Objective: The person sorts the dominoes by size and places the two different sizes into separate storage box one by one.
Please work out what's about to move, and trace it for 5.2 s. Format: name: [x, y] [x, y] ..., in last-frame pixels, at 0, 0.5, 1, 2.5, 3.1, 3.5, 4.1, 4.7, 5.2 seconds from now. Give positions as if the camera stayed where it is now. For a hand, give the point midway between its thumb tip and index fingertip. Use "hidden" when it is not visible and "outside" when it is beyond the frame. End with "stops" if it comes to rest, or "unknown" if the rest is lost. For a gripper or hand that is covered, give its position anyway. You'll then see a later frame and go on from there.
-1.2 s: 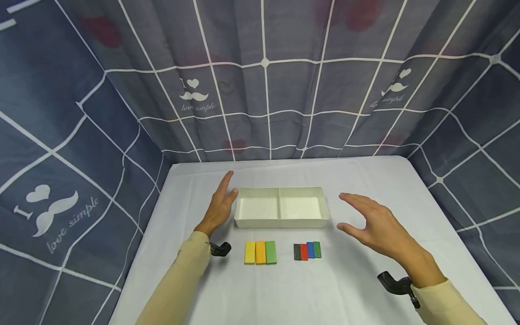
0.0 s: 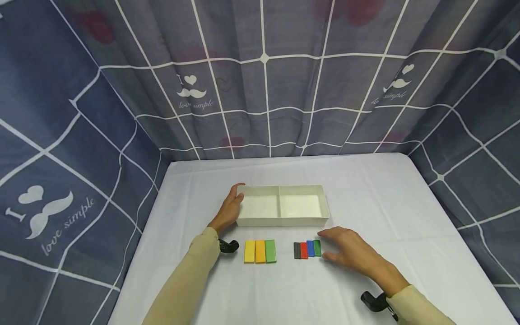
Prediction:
small dark green domino: [318, 247] [317, 248] [317, 248] [304, 199] [291, 198] [287, 202] [284, 207] stops
right hand: [322, 248] [318, 251] [318, 252] [305, 202] [290, 201] [286, 205] [282, 210] stops

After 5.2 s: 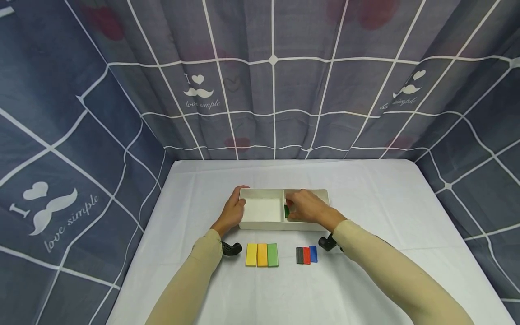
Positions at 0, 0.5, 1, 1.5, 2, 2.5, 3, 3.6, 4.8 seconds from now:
right hand: [288, 215] [290, 208] [298, 207] [306, 216] [312, 232] [317, 247] [317, 257] [315, 259] [317, 254]

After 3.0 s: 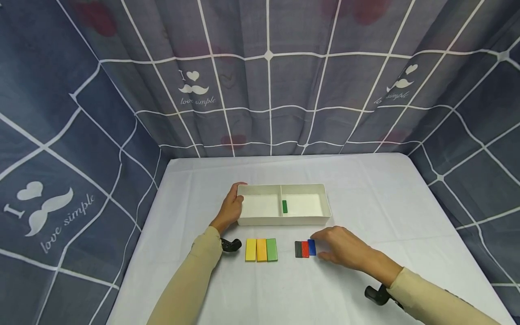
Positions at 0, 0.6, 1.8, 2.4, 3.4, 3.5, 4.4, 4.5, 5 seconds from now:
small blue domino: [312, 247] [312, 248] [313, 245] [313, 227] [307, 203] [306, 201] [300, 200] [299, 200] [295, 202]
right hand: [315, 250] [313, 253] [315, 247] [315, 229] [307, 205] [307, 204] [299, 202] [298, 202] [295, 204]

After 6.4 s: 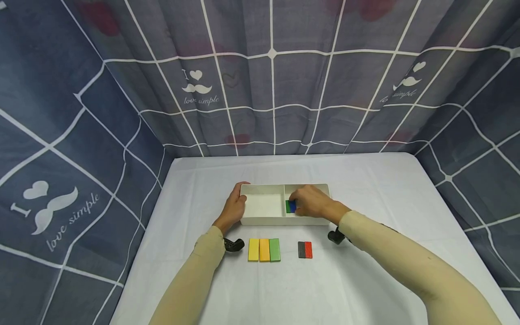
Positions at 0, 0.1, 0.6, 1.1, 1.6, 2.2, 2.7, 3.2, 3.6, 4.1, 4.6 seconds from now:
right hand: [292, 209] [292, 209] [294, 207] [302, 205] [313, 211] [322, 228] [322, 241] [318, 247] [315, 250] [311, 253] [310, 254]

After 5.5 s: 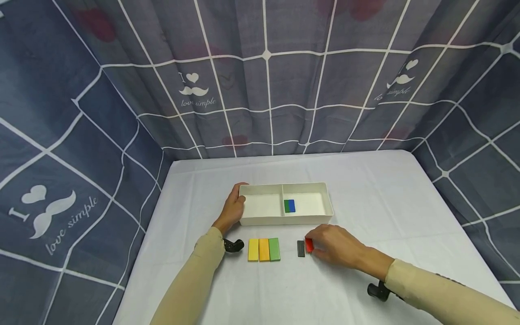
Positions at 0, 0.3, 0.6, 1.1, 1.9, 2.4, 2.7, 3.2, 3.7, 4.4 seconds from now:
small red domino: [310, 246] [311, 241] [313, 231] [312, 216] [306, 207] [305, 206] [304, 205] [303, 204] [300, 204] [299, 205]
right hand: [311, 250] [313, 244] [315, 237] [314, 220] [307, 210] [305, 209] [305, 209] [303, 206] [301, 206] [298, 207]

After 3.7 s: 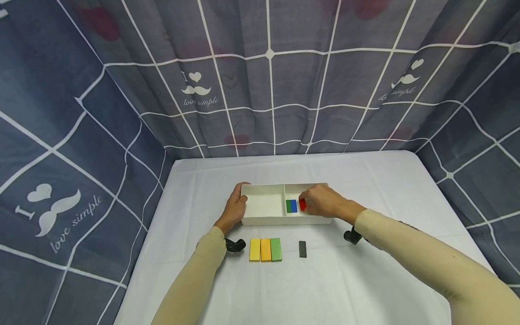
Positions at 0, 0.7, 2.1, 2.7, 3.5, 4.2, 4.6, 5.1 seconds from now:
right hand: [303, 206] [301, 207] [299, 209] [299, 206] [307, 207] [310, 215] [310, 224] [309, 238]

